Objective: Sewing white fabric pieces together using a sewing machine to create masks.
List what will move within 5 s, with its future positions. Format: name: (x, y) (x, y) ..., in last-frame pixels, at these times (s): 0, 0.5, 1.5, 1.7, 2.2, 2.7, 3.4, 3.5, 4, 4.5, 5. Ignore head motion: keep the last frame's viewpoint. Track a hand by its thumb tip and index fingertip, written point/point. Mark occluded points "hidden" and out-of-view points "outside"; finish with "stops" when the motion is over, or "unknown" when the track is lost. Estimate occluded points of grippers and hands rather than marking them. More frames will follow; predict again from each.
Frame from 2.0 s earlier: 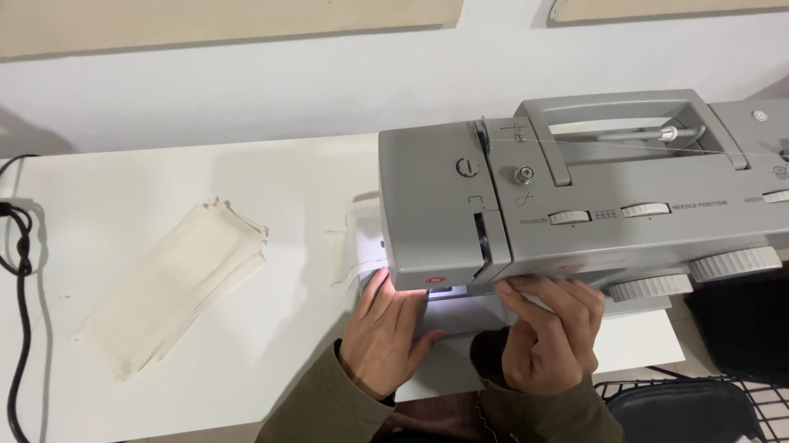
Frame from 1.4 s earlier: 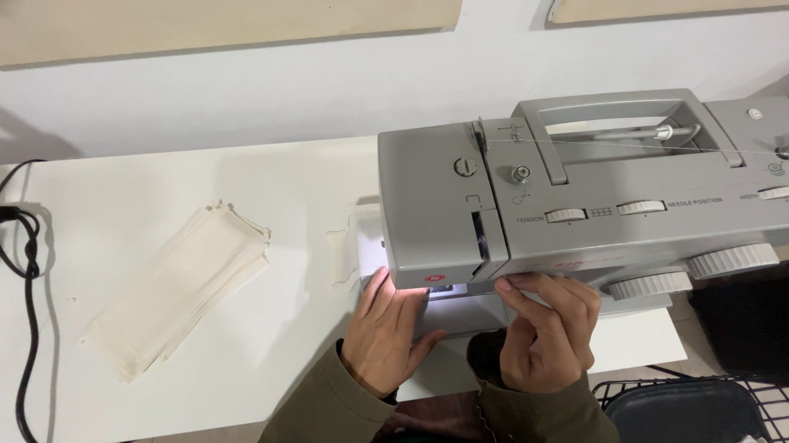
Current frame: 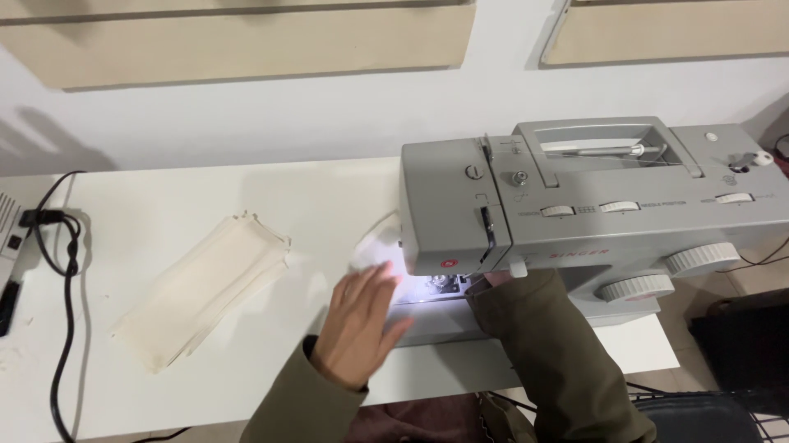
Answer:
white fabric mask piece: (385, 261) (409, 324) (360, 350) (357, 351) (352, 357) (319, 385) (310, 373) (311, 374) (307, 384) (291, 406) (302, 359)
black thread snips: hidden (535, 369) (411, 307) (404, 306) (418, 310) (331, 329) (334, 386) (330, 391) (335, 388) (354, 334) (353, 312)
left hand: (407, 320)/(394, 278) (358, 270)/(345, 275) (333, 334)/(319, 349) (332, 335)/(317, 350) (327, 344)/(312, 351) (297, 380)/(291, 371) (303, 406)/(297, 407) (305, 408)/(299, 409) (298, 417)/(289, 422) outside outside
right hand: (499, 258)/(495, 247) (542, 371)/(533, 357) (401, 316)/(420, 307) (392, 314)/(414, 311) (399, 317)/(421, 301) (309, 340)/(321, 329) (337, 395)/(340, 370) (334, 405)/(338, 384) (336, 401)/(343, 387) (331, 354)/(347, 358) (326, 324)/(329, 328)

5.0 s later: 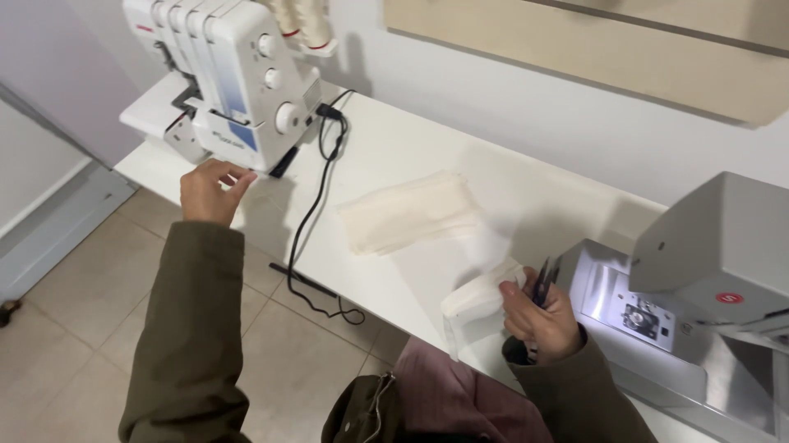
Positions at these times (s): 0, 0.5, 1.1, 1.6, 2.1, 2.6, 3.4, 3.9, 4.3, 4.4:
white fabric mask piece: (481, 302) (446, 318) (468, 324) (481, 333) (476, 322) (474, 317) (474, 316) (466, 316) stops
black thread snips: (542, 289) (486, 311) (514, 324) (497, 341) (489, 340) (485, 336) (478, 329) (503, 336) stops
left hand: (251, 178)/(246, 172) (426, 292)/(428, 286) (459, 308)/(459, 306) (472, 332)/(473, 319) (465, 328)/(465, 317) (466, 327)/(465, 317) (468, 330)/(469, 317) (471, 279)/(475, 274) (472, 241)/(473, 238) (466, 236)/(469, 235)
right hand: (510, 286)/(514, 290) (458, 322)/(463, 314) (501, 323)/(501, 306) (479, 340)/(487, 346) (475, 340)/(481, 348) (474, 336)/(478, 348) (474, 332)/(479, 347) (484, 336)/(501, 329) stops

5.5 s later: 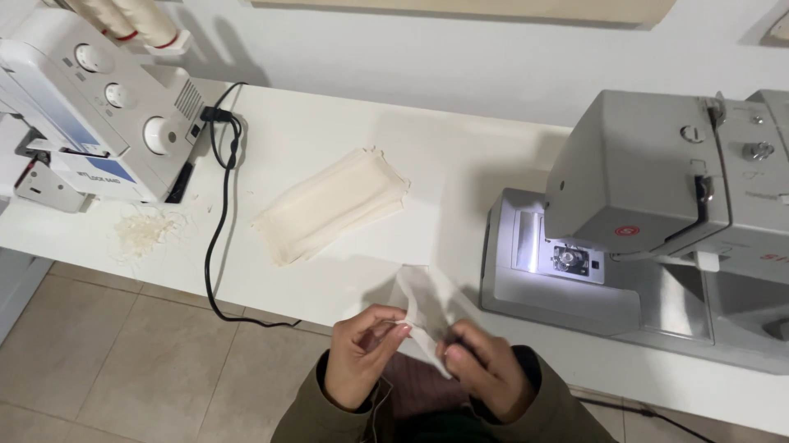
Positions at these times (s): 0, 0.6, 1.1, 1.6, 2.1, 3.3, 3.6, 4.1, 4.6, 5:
white fabric mask piece: (425, 314) (420, 314) (420, 314) (417, 315) (417, 317) (411, 334) (403, 345) stops
black thread snips: (451, 340) (442, 348) (442, 351) (437, 347) (437, 350) (448, 311) (435, 314) (445, 342) stops
left hand: (405, 327)/(407, 322) (417, 335)/(414, 326) (416, 338)/(416, 327) (418, 344)/(419, 328) (414, 339)/(416, 326) (404, 336)/(397, 327) (407, 346)/(401, 340) stops
right hand: (452, 348)/(442, 346) (437, 358)/(446, 373) (434, 355)/(445, 371) (442, 346)/(445, 379) (445, 355)/(447, 375) (424, 313)/(431, 311) (415, 316)/(412, 316) (429, 355)/(443, 330) stops

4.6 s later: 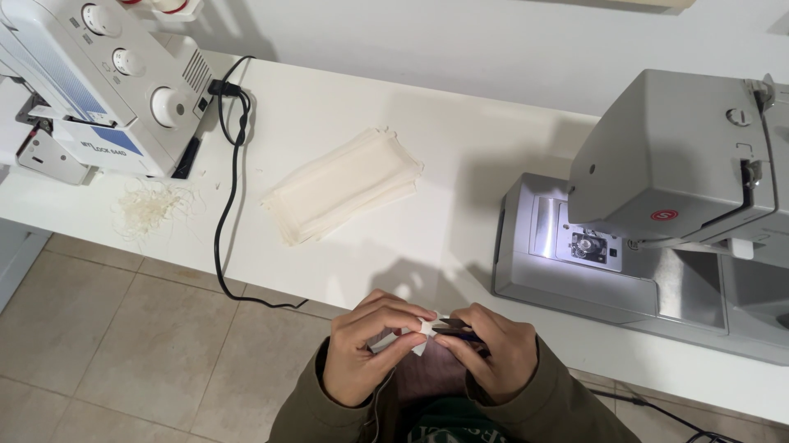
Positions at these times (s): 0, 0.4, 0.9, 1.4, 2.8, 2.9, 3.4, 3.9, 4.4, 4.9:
white fabric mask piece: (420, 331) (420, 332) (420, 330) (421, 331) (411, 295) (409, 294) (476, 344) (493, 335) (499, 342) (492, 337)
black thread snips: (456, 330) (454, 330) (454, 329) (453, 328) (474, 342) (475, 341) (514, 329) (563, 330) (540, 355) (520, 354)
left hand: (424, 335)/(420, 330) (425, 337)/(418, 330) (424, 335)/(420, 325) (426, 336)/(423, 326) (355, 275)/(366, 273) (345, 270)/(355, 267) (495, 336)/(500, 302) (499, 315)/(497, 307) (501, 319)/(507, 305) (500, 312)/(500, 294)
right hand: (440, 343)/(454, 321) (439, 344)/(452, 322) (440, 343)/(455, 324) (438, 338)/(453, 321) (445, 360)/(442, 313) (449, 352)/(452, 335) (485, 338)/(487, 317) (518, 311)/(529, 302) (511, 319)/(523, 301) (502, 324)/(510, 295)

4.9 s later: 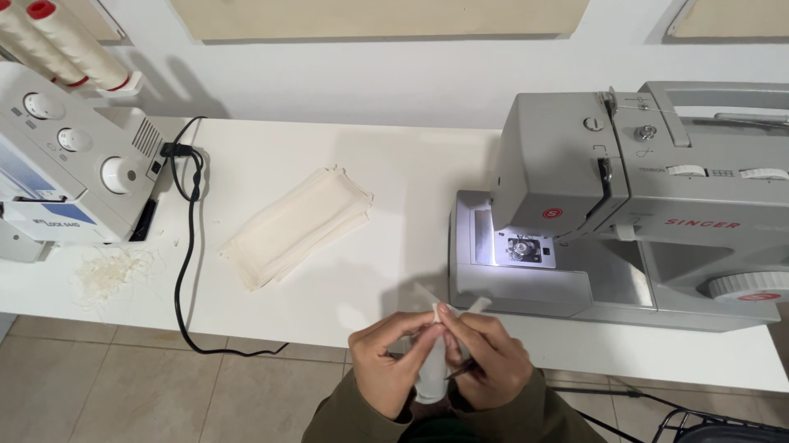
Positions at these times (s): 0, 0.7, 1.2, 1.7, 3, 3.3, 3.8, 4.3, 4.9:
white fabric mask piece: (434, 351) (436, 346) (465, 335) (490, 283) (482, 280) (494, 271) (486, 264) (489, 250) (487, 251)
black thread snips: (466, 363) (521, 345) (531, 335) stops
left hand: (439, 326)/(436, 309) (443, 318)/(441, 313) (480, 314)/(479, 309) (467, 259)/(461, 256) (434, 230)/(434, 199) (498, 307)/(490, 255) (509, 294)/(514, 244) (511, 285)/(516, 241) (513, 287)/(514, 243)
right hand: (446, 337)/(443, 309) (512, 354)/(505, 319) (527, 330)/(517, 300) (527, 258)/(536, 254) (536, 264)/(524, 245) (537, 264)/(528, 246) (531, 266)/(530, 259) (560, 231)/(559, 215) (560, 234)/(562, 213)

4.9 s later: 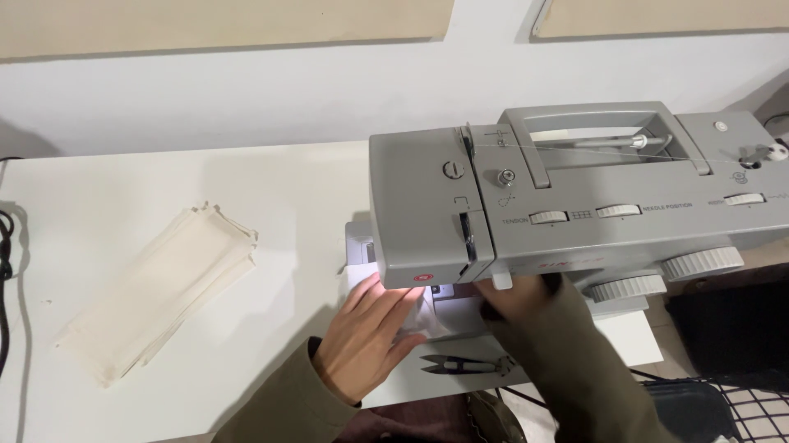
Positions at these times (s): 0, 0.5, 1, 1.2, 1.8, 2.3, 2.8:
left hand: (423, 339)/(420, 290) (414, 373)/(424, 340) (406, 361)/(413, 337) (425, 354)/(418, 329) (422, 339)/(425, 335) (408, 355)/(412, 340) (406, 358)/(415, 339)
right hand: (470, 265)/(469, 244) (445, 347)/(452, 332) (438, 346)/(441, 333) (439, 348)/(449, 337) (433, 344)/(446, 328) (442, 344)/(443, 331) (438, 349)/(438, 331)

